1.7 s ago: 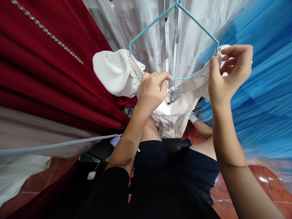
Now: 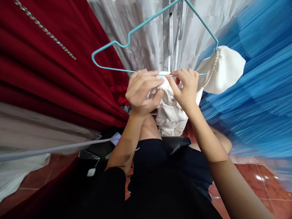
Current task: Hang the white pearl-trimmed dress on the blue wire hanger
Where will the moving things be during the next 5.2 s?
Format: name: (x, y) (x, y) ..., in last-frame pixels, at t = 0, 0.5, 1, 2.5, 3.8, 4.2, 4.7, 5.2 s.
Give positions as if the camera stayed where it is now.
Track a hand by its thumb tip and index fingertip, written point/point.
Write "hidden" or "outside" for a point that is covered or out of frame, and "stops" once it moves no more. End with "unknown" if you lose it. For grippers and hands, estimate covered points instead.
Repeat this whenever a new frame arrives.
white pearl-trimmed dress: (172, 111) (174, 109) (177, 109) (167, 121) (170, 116) (176, 106) (169, 109) (173, 112)
blue wire hanger: (176, 40) (178, 39) (179, 39) (179, 41) (182, 40) (181, 39) stops
left hand: (160, 83)/(162, 82) (164, 80)/(168, 78) (161, 79)/(166, 79) (119, 81)/(113, 77) (171, 77)/(174, 80) (170, 78)/(174, 80) (171, 77)/(173, 80) (160, 71)/(167, 70)
right hand: (168, 75)/(170, 78) (205, 68)/(214, 52) (249, 50)/(240, 46) (185, 76)/(185, 77) (215, 82)/(217, 89) (268, 40)/(271, 64) (205, 47)/(206, 44) (176, 71)/(180, 84)

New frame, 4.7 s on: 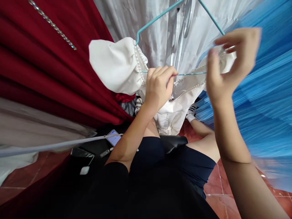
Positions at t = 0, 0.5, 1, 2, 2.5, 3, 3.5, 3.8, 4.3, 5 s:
white pearl-trimmed dress: (174, 108) (175, 111) (173, 106) (174, 111) (174, 110) (177, 108) (179, 111) (173, 114) (169, 117) (161, 113)
left hand: (174, 76)/(176, 79) (165, 69)/(172, 68) (123, 52)/(134, 40) (163, 88)/(170, 86) (166, 79)/(172, 75) (165, 77)/(172, 75) (167, 77)/(172, 76) (166, 78)/(171, 76) (133, 85)/(127, 72) (109, 38)/(117, 19)
right hand: (213, 47)/(214, 44) (180, 69)/(183, 84) (177, 72)/(183, 82) (173, 70)/(181, 82) (201, 64)/(202, 59) (245, 42)/(237, 39) (223, 85)/(224, 80) (193, 80)/(189, 74) (191, 78)/(188, 78) (189, 79)/(189, 80)

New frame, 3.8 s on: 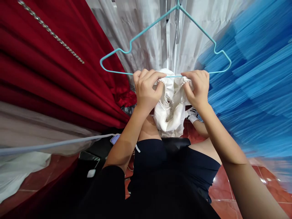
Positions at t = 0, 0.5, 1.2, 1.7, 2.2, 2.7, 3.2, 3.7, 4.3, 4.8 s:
white pearl-trimmed dress: (171, 116) (167, 119) (159, 114) (163, 114) (168, 114) (175, 106) (173, 107) (171, 111) (168, 108) (163, 104)
left hand: (161, 82)/(166, 80) (131, 90)/(125, 79) (108, 50)/(114, 34) (139, 57)/(139, 45) (163, 79)/(172, 79) (163, 79)/(172, 80) (164, 80)/(173, 80) (163, 79)/(171, 80) (142, 68)/(134, 50) (90, 53)/(96, 48)
right hand: (187, 82)/(183, 76) (185, 80)/(183, 80) (183, 81)/(184, 82) (185, 81)/(185, 81) (210, 83)/(208, 75) (254, 63)/(265, 54) (236, 48)/(246, 38) (192, 69)/(189, 64) (176, 76)/(176, 81) (175, 76)/(177, 80)

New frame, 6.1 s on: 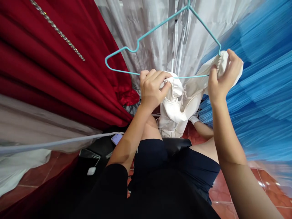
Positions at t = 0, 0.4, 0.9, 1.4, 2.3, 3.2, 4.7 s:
white pearl-trimmed dress: (176, 111) (180, 110) (178, 113) (173, 113) (163, 113) (167, 116) (179, 107)
blue wire hanger: (182, 44) (185, 45) (185, 43) (187, 42) (187, 44) (190, 44) (189, 42)
left hand: (168, 80)/(171, 81) (168, 80)/(171, 81) (169, 80)/(173, 80) (169, 82)/(174, 79) (117, 53)/(120, 42) (143, 50)/(147, 46) (174, 76)/(181, 78)
right hand: (216, 65)/(226, 52) (254, 57)/(245, 57) (207, 88)/(205, 82) (184, 80)/(182, 82) (184, 79)/(186, 82) (186, 80)/(186, 82) (252, 65)/(268, 56)

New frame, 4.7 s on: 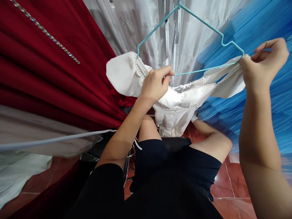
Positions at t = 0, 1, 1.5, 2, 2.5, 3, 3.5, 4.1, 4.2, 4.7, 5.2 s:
white pearl-trimmed dress: (176, 106) (173, 107) (173, 109) (170, 107) (168, 104) (164, 106) (171, 109) (173, 109) (173, 110) (174, 109) (178, 106)
blue wire hanger: (180, 43) (179, 43) (178, 45) (177, 44) (179, 44) (173, 44) (174, 42) (175, 43) (175, 44) (173, 44) (176, 45)
left hand: (167, 77)/(175, 77) (166, 78)/(173, 78) (168, 78)/(173, 78) (135, 66)/(132, 54) (119, 57)/(128, 53) (113, 68)/(116, 64) (161, 75)/(164, 72) (163, 79)/(165, 78) stops
right hand: (244, 61)/(259, 52) (226, 50)/(226, 39) (176, 77)/(176, 79) (175, 73)/(178, 80) (176, 73)/(179, 80) (169, 75)/(173, 81) (170, 75)/(172, 80) (189, 72)/(206, 47) (197, 67)/(213, 42) (224, 56)/(215, 52) (244, 64)/(242, 59)

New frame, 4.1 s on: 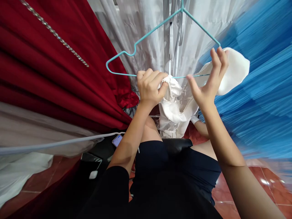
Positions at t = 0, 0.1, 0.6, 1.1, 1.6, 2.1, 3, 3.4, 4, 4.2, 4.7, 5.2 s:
white pearl-trimmed dress: (176, 111) (176, 111) (177, 111) (181, 108) (179, 115) (172, 114) (162, 114) (162, 113) (166, 114) (170, 115) (176, 112) (178, 107)
left hand: (166, 81)/(168, 80) (166, 81)/(168, 80) (164, 79)/(165, 81) (165, 79)/(167, 81) (166, 79)/(168, 81) (161, 92)/(169, 86) (113, 59)/(116, 48) (121, 49)/(125, 37) (162, 59)/(165, 52) (177, 78)/(179, 81) (174, 78)/(177, 82) (172, 79)/(175, 83)
right hand: (193, 74)/(211, 50) (201, 69)/(217, 45) (228, 58)/(219, 54) (247, 67)/(246, 61) (207, 85)/(205, 72) (178, 77)/(178, 80) (179, 78)/(180, 81) (177, 80)/(177, 82) (180, 79)/(179, 82) (180, 82)/(179, 82) (229, 84)/(233, 77) outside/(265, 51)

